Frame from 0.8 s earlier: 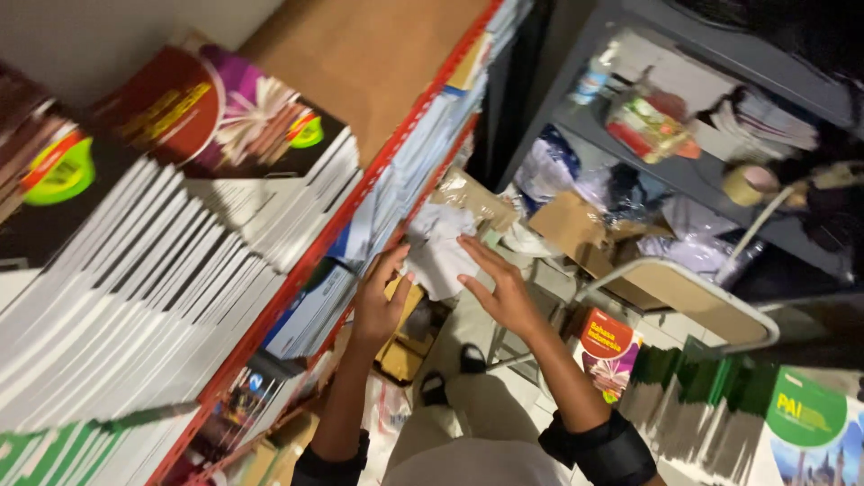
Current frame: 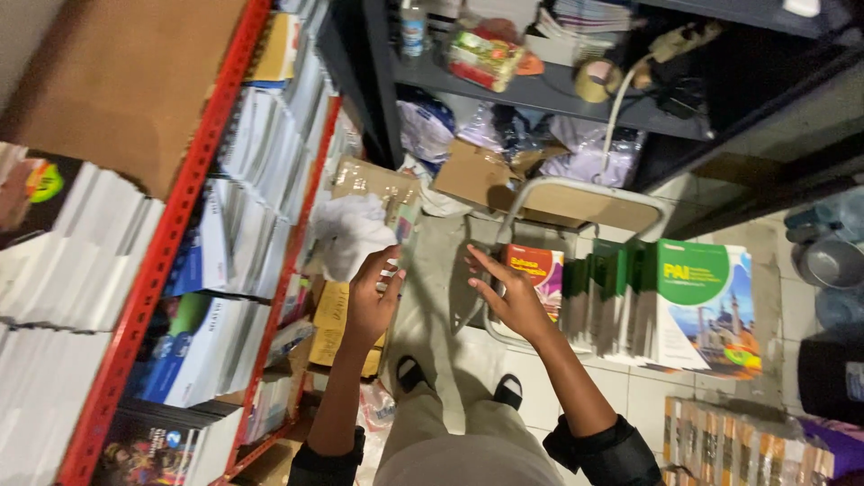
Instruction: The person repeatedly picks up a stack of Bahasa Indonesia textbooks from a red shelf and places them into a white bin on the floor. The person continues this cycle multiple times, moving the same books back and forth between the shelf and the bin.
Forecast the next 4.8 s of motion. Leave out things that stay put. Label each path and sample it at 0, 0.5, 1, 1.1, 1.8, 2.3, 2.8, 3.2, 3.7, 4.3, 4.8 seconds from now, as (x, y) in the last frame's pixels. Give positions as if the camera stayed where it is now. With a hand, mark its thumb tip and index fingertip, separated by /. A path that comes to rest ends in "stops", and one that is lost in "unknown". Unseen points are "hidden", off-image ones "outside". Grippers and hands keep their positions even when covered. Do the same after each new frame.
left hand: (402, 273)/(398, 248) (533, 254)/(527, 229) (574, 241)/(561, 214) (576, 238)/(562, 211) (581, 229)/(562, 203) (580, 232)/(562, 205) (575, 231)/(556, 207) (570, 233)/(555, 209) (568, 236)/(551, 214) stops
right hand: (472, 286)/(470, 245) (606, 262)/(609, 228) (618, 243)/(621, 215) (616, 243)/(620, 214) (609, 240)/(615, 212) (612, 242)/(618, 216) stops

